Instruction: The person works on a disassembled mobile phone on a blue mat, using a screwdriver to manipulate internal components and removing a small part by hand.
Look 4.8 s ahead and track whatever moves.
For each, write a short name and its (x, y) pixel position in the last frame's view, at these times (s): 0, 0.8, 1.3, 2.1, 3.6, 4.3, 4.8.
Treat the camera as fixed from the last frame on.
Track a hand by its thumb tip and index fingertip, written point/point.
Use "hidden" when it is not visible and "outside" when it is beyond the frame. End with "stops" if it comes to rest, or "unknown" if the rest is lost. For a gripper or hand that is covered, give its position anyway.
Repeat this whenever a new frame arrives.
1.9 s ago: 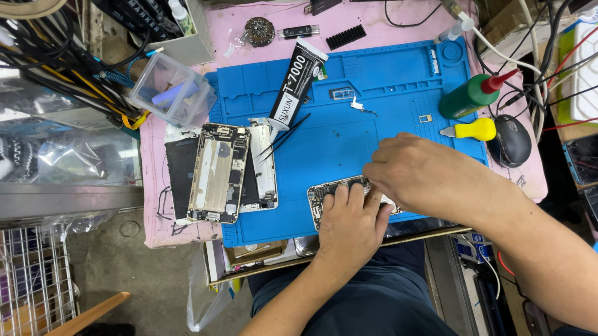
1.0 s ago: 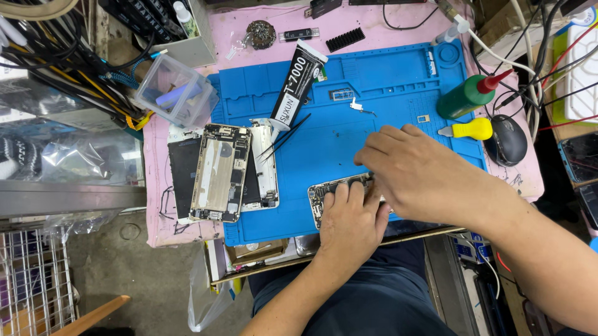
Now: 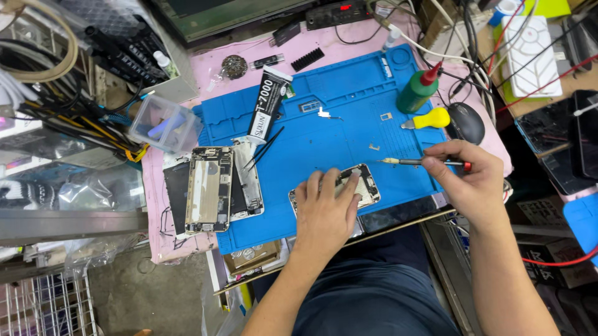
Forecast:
precision screwdriver with red cap: (424, 162) (436, 181) (434, 188) (432, 189) (398, 162) stops
left hand: (357, 200)/(353, 177) (354, 223)/(339, 179) (358, 205)/(357, 198) (367, 218)/(362, 205) (359, 185)/(367, 175) (362, 178)/(369, 175) (356, 175)/(361, 172)
right hand: (425, 162)/(429, 151) (436, 188)/(442, 178) (434, 196)/(440, 189) (431, 196)/(437, 190) (398, 168)/(402, 162) stops

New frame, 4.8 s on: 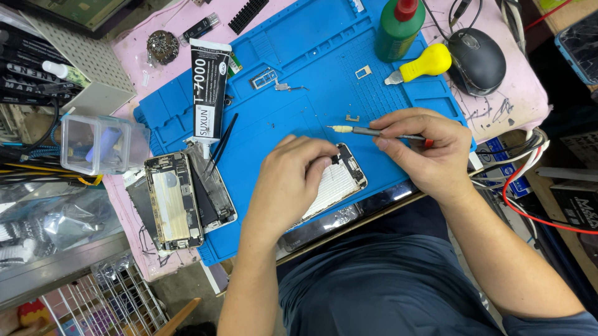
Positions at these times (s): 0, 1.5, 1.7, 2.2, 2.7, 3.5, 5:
left hand: (328, 159)/(334, 154) (345, 172)/(349, 164) (338, 170)/(349, 160) (351, 176)/(349, 167) (345, 174)/(353, 167) (348, 179)/(339, 169) (337, 170)/(335, 168)

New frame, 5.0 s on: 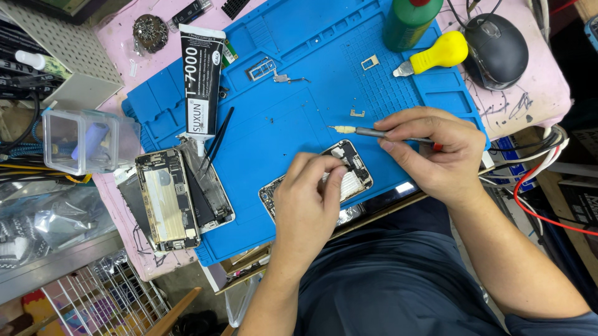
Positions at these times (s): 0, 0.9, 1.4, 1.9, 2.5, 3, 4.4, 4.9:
precision screwdriver with red cap: (387, 135) (383, 134) (384, 136) (385, 136) (383, 135) (383, 136) (390, 189) (397, 185)
left hand: (341, 170)/(338, 167) (317, 179)/(316, 172) (322, 176)/(321, 169) (325, 178)/(326, 167) (314, 185)/(311, 178) (327, 172)/(318, 168) (349, 228)/(322, 180) (366, 224)/(324, 174)
right hand: (386, 142)/(390, 134) (384, 142)/(390, 135) (385, 144)/(389, 135) (385, 144)/(389, 135) (384, 144)/(388, 138) (383, 143)/(389, 139) (395, 191)/(389, 164) (405, 188)/(400, 162)

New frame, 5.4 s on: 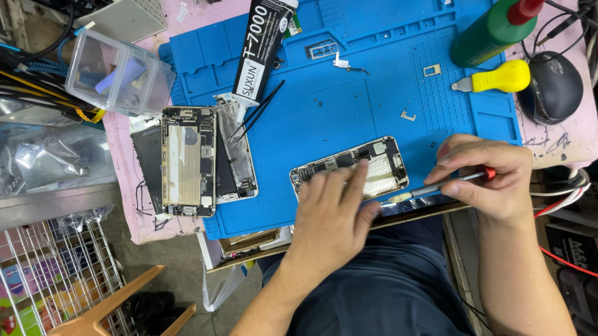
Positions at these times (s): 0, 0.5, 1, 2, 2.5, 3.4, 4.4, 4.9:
precision screwdriver with red cap: (435, 189) (441, 180) (451, 176) stops
small black flex cable part: hidden hidden hidden hidden (367, 172) (367, 161) (375, 163) (376, 164)
left hand: (375, 202)/(360, 162) (354, 195)/(364, 166) (362, 182)/(364, 158) (365, 174)/(364, 171) (364, 176)/(363, 166) (367, 166)/(361, 162) (352, 167)/(355, 156) (371, 169)/(366, 163)
right hand: (445, 192)/(444, 167) (447, 180)/(447, 163) (461, 173)/(458, 161) (457, 173)/(455, 164) stops

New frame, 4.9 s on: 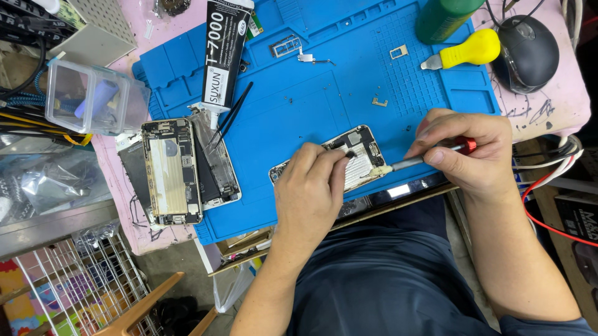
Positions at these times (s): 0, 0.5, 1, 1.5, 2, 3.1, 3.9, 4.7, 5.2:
opened phone chassis with silver battery bay: (327, 166) (327, 166) (327, 166) (327, 166) (327, 166) (325, 167) (332, 203) (334, 223) (335, 225)
precision screwdriver with red cap: (420, 160) (428, 138) (402, 91) (366, 56) stops
small black flex cable part: (349, 154) (339, 159) (327, 163) (329, 172) (343, 170) (382, 164) (383, 186) (372, 209) (367, 211)
left hand: (347, 159)/(341, 154) (349, 159)/(343, 155) (323, 168)/(322, 164) (320, 182)/(323, 175) (333, 179)/(336, 171) (346, 203)/(311, 145) (339, 242)/(316, 177) (345, 265)/(322, 197) (348, 266)/(325, 199)
right hand: (429, 158)/(425, 145) (435, 139)/(439, 128) (411, 102)/(405, 96) (378, 78)/(366, 65) (351, 178)/(350, 164) (386, 171)/(380, 161) (389, 186)/(391, 175) (390, 214)/(386, 210) (384, 217)/(380, 211)

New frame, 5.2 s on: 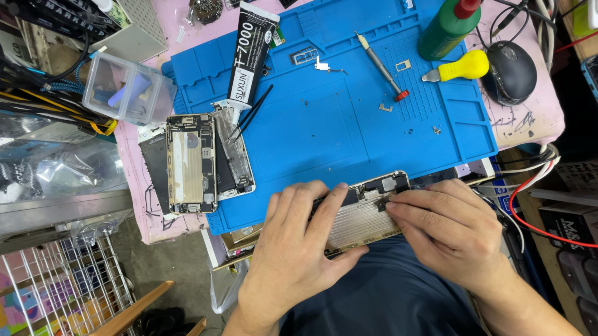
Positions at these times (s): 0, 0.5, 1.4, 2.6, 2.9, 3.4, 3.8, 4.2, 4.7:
opened phone chassis with silver battery bay: (349, 217) (351, 217) (353, 215) (354, 217) (356, 217) (361, 219) (362, 224) stops
left hand: (361, 256)/(343, 189) (364, 258)/(345, 193) (364, 254)/(345, 191) (365, 257)/(349, 195) (365, 259)/(349, 194) (366, 260)/(347, 196) (368, 264)/(350, 199) stops
right hand: (395, 210)/(393, 202) (395, 212)/(396, 205) (384, 213)/(401, 201) (394, 208)/(400, 191) (400, 207)/(406, 196) (393, 213)/(407, 194) (391, 217)/(387, 203) (392, 221)/(393, 207) (392, 211)/(393, 204)

